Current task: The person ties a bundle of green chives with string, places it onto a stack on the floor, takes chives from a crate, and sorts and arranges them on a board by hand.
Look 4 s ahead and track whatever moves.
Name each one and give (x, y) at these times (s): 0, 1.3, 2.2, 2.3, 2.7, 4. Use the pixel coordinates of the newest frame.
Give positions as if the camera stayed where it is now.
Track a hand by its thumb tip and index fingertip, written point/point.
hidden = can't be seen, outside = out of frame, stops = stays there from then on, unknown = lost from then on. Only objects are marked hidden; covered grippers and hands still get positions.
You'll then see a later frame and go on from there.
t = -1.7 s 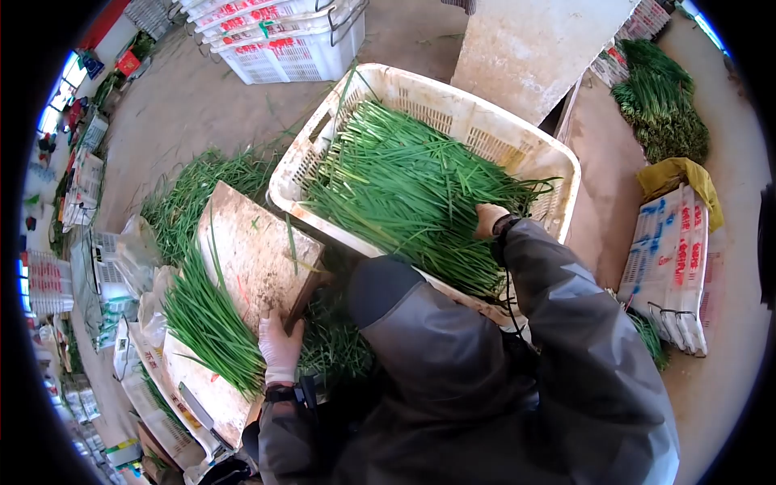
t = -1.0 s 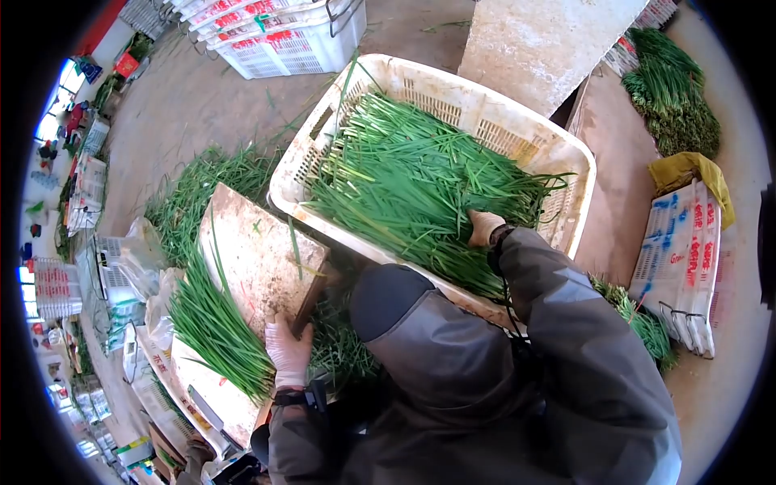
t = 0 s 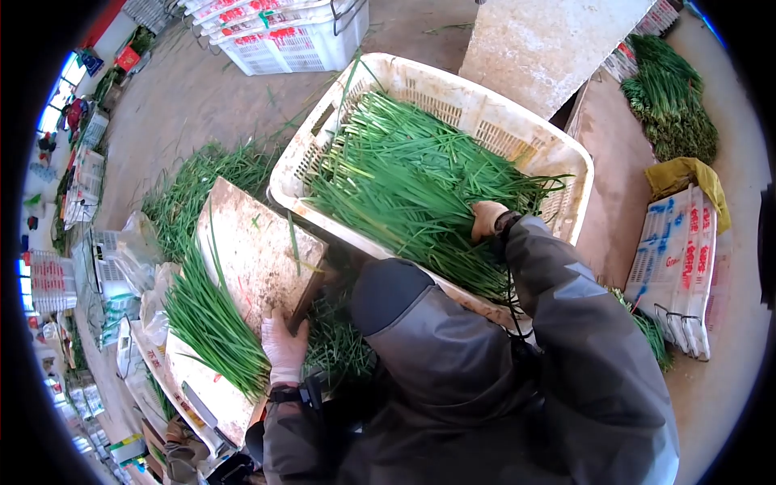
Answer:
bunch of green chives: (418, 209) (441, 185) (293, 95) (181, 142) (94, 266) (149, 308)
left hand: (303, 324)/(287, 316) (300, 327)/(285, 318) (304, 359)/(305, 346) (317, 395)/(324, 366) (326, 394)/(295, 327) (191, 347)/(160, 326)
right hand: (476, 239)/(478, 221) (488, 231)/(481, 218) (292, 137)/(290, 109) (174, 187)/(181, 149) (94, 297)/(88, 255) (196, 356)/(173, 315)

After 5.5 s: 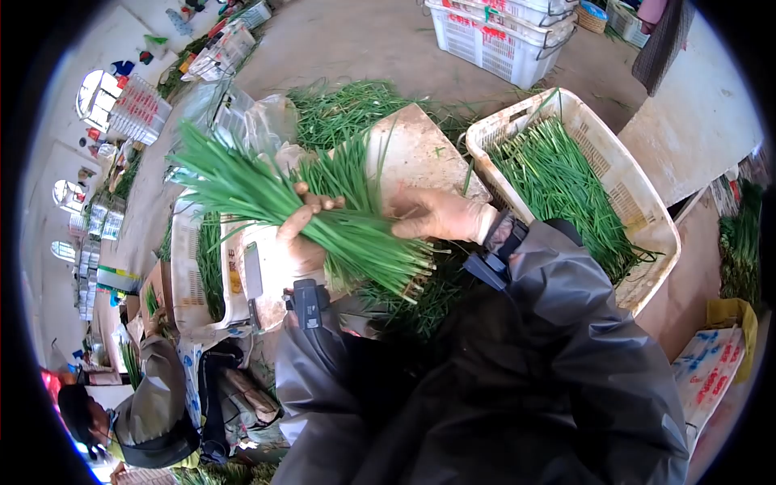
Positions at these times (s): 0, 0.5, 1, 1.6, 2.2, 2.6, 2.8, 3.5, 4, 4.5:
bunch of green chives: (297, 212) (257, 259) (255, 264) (258, 266) (254, 286) (258, 297) (259, 302) (260, 297) (260, 279) (276, 270)
left hand: (305, 213)/(302, 182) (253, 261)/(248, 239) (269, 261)/(261, 242) (278, 261)/(269, 248) (243, 295)/(236, 273) (247, 311)/(240, 294) (247, 319)/(237, 300) (251, 309)/(246, 291) (266, 284)/(262, 266) (277, 270)/(271, 252)
right hand: (394, 231)/(392, 207) (427, 258)/(433, 255) (386, 294)/(392, 301) (393, 315)/(394, 301) (413, 303)/(403, 270) (428, 275)/(430, 273) (461, 282)/(463, 277) (427, 259)/(432, 256) (387, 317)/(385, 296) (417, 342)/(420, 337)

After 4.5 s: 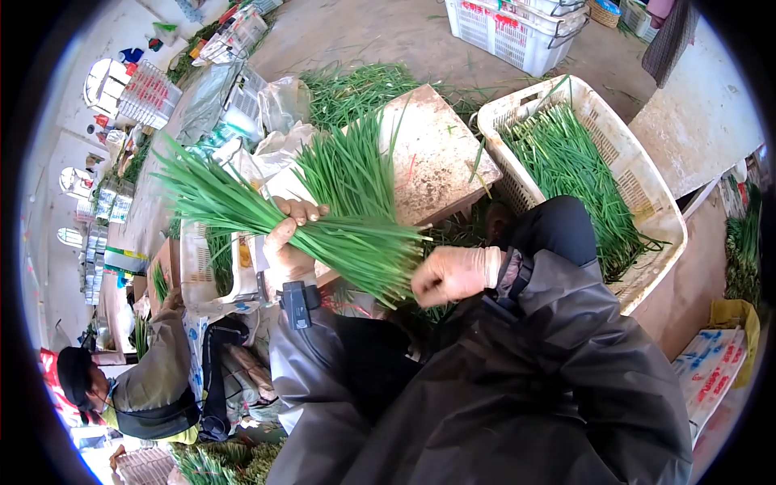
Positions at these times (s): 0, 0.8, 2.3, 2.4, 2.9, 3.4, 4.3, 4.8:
bunch of green chives: (289, 226) (288, 228) (276, 245) (273, 246) (274, 253) (279, 252) (273, 258) (277, 259)
left hand: (290, 225)/(285, 209) (294, 225)/(288, 214) (272, 246)/(268, 233) (271, 247)/(267, 232) (278, 269)/(274, 246) (292, 282)/(291, 257) (277, 285)/(269, 266) (290, 288)/(284, 267)
right hand: (425, 306)/(428, 301) (421, 302)/(422, 292) (435, 253)/(419, 240) (419, 262)/(398, 239) (429, 244)/(418, 226) (419, 232)/(422, 216) (448, 270)/(445, 264) (400, 261)/(399, 262)

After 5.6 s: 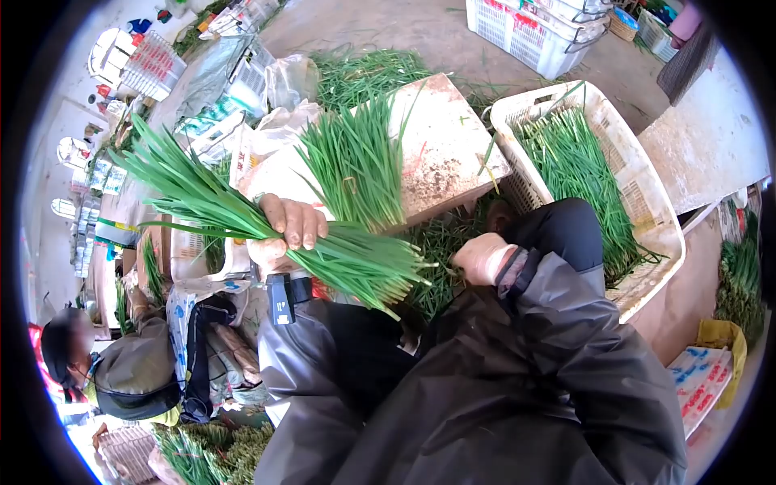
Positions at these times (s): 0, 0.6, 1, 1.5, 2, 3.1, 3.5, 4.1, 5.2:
bunch of green chives: (279, 230) (283, 214) (285, 211) (290, 209) (348, 199) (313, 220) (301, 222) (307, 215) (302, 213)
left hand: (281, 252)/(278, 231) (277, 201)/(277, 191) (272, 185)/(273, 187) (280, 183)/(284, 187) (358, 184)/(359, 183) (287, 185)/(286, 175) (270, 193)/(265, 186) (288, 185)/(279, 178) (278, 183)/(276, 183)
right hand: (461, 273)/(458, 260) (431, 285)/(435, 276) (420, 271)/(424, 248) (429, 257)/(433, 249) (397, 274)/(406, 194) (423, 241)/(412, 226) (449, 207)/(452, 213) (425, 228)/(436, 227) (422, 251)/(423, 235)

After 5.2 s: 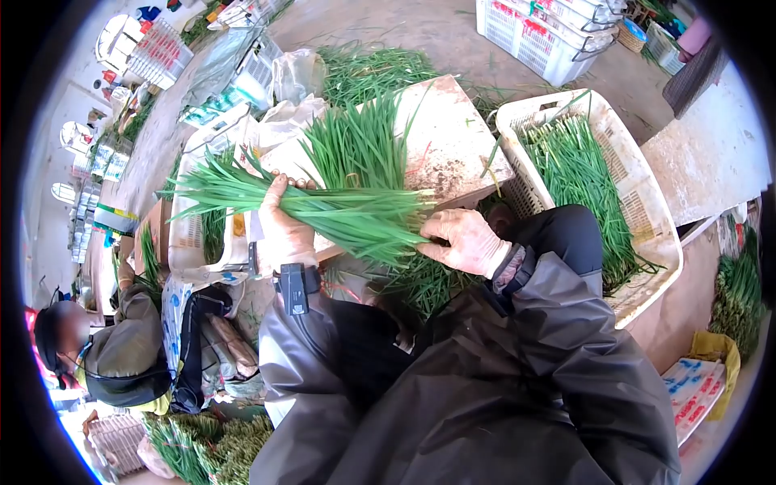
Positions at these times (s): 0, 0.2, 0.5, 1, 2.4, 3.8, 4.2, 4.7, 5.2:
bunch of green chives: (306, 206) (308, 204) (312, 202) (312, 202) (325, 195) (319, 211) (325, 207) (400, 193) (425, 204)
left hand: (283, 175)/(280, 175) (285, 175)/(282, 173) (294, 175)/(288, 169) (295, 174)/(288, 168) (317, 165)/(313, 166) (290, 174)/(289, 174) (316, 175)/(312, 170) (404, 174)/(401, 165) (386, 165)/(386, 151)
right hand: (423, 249)/(425, 234) (421, 255)/(421, 236) (409, 236)/(408, 233) (425, 226)/(426, 223) (424, 224)/(423, 231) (431, 231)/(418, 206) (431, 218)/(432, 185) (403, 252)/(394, 212) (427, 210)/(408, 193)

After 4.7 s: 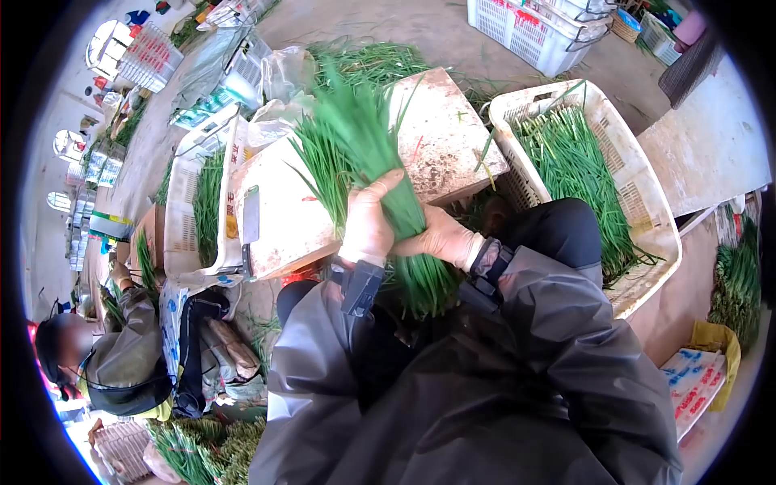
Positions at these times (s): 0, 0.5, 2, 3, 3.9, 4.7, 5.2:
bunch of green chives: (390, 192) (417, 202) (438, 187) (295, 154) (257, 174) (323, 169) (321, 168)
left hand: (394, 172)/(391, 162) (374, 164)/(374, 148) (452, 258)/(452, 218) (324, 199)/(330, 177) (283, 188)/(290, 182) (358, 187)/(361, 179) (345, 192)/(347, 189)
right hand: (395, 252)/(385, 210) (419, 209)/(399, 191) (431, 165)/(427, 161) (342, 127)/(345, 143) (339, 162)/(346, 159) (371, 177)/(382, 174) (367, 194)/(370, 175)

